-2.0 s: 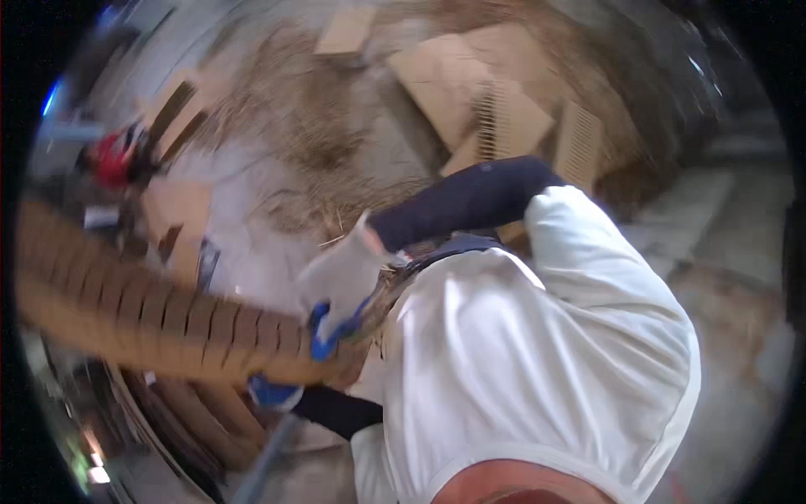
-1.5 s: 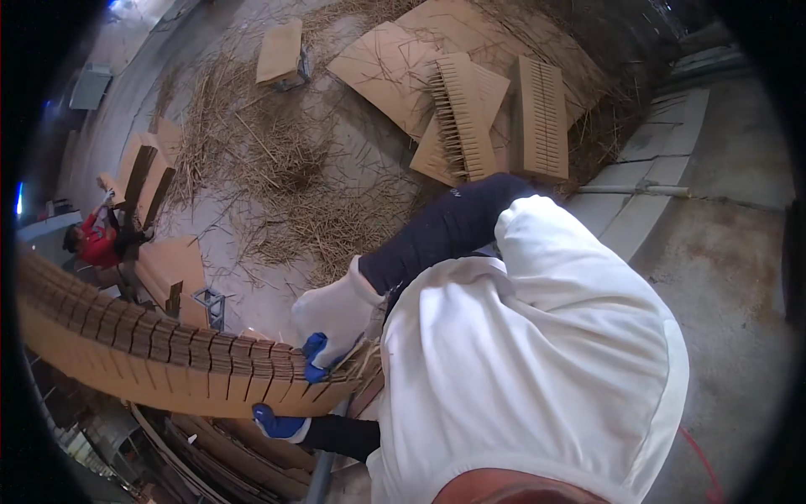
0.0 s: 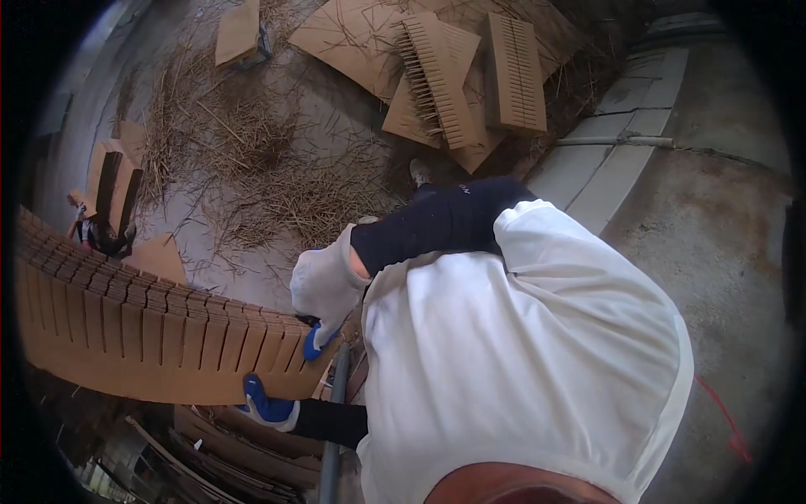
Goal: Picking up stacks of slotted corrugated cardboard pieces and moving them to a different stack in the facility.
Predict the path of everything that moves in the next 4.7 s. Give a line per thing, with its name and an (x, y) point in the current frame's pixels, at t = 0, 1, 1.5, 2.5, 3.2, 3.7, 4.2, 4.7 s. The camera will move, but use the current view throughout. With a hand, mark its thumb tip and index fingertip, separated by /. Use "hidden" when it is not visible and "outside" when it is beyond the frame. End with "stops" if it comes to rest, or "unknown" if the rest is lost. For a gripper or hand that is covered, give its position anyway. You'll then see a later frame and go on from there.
stack of slotted cardboard pieces: (157, 340) (106, 360) (149, 397) (173, 470) (185, 460) (105, 403) (207, 85) (428, 22)
bunch of cardboard scrap strips: hidden (312, 295) (219, 288) hidden hidden hidden hidden hidden
bunch of cardboard scrap strips: hidden hidden (276, 289) (316, 353) hidden hidden hidden hidden
left hand: (242, 383)/(233, 347) (243, 390)/(217, 386) (219, 394)/(200, 396) (269, 463)/(242, 461) (263, 444)/(234, 443) (243, 349)/(212, 347) (255, 171)/(266, 157) (419, 103)/(411, 91)
right hand: (320, 347)/(325, 306) (324, 281)/(338, 248) (315, 290)/(222, 264) (338, 317)/(329, 310) (245, 185)/(205, 196) (307, 264)/(242, 213) (330, 178)/(320, 144) (448, 71)/(442, 70)

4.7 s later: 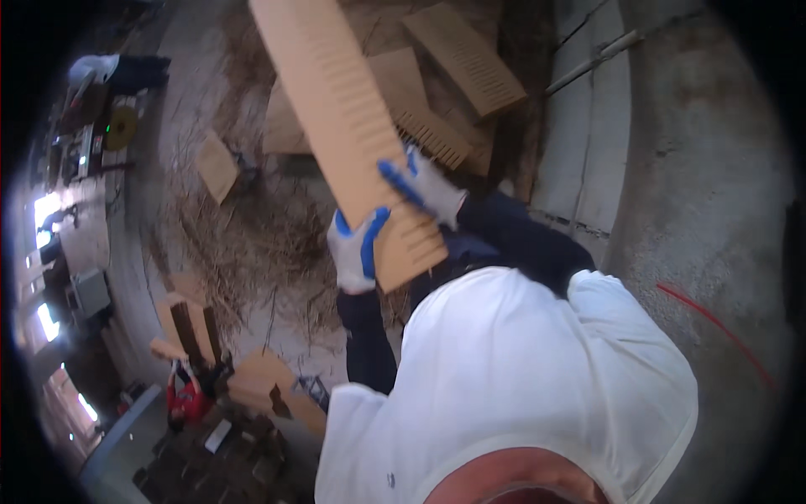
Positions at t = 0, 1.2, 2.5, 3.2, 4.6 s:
stack of slotted cardboard pieces: (340, 126) (248, 179) (393, 55) (504, 44) (458, 57)
left hand: (379, 209)/(370, 196) (314, 203)/(306, 204) (449, 134)/(411, 140) (531, 87)/(509, 90) (459, 33)/(434, 22)
right hand: (386, 159)/(386, 150) (479, 179)/(454, 151) (427, 82)/(419, 89) (523, 60)/(524, 60) (492, 79)/(484, 86)

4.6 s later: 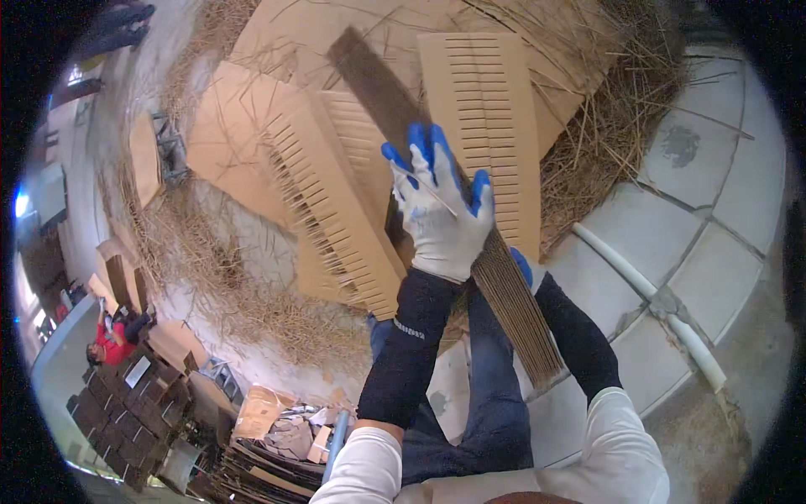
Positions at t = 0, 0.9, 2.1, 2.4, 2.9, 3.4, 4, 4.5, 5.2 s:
stack of slotted cardboard pieces: (453, 208) (420, 257) (524, 141) (524, 142) (525, 154) (524, 164) (524, 167) stops
left hand: (480, 179)/(434, 129) (404, 209)/(377, 177) (520, 190)/(495, 174) (518, 193)/(494, 178) (494, 261)/(488, 263) (484, 256)/(500, 256) (493, 257)/(500, 251) (493, 257)/(501, 251) (503, 261)/(502, 249)
right hand: (494, 253)/(476, 252) (458, 262)/(444, 268) (544, 190)/(547, 180) (543, 191)/(545, 182) (535, 190)/(538, 182) (534, 187)/(540, 179) (533, 188)/(543, 180) (532, 188)/(538, 184) (531, 193)/(538, 189)

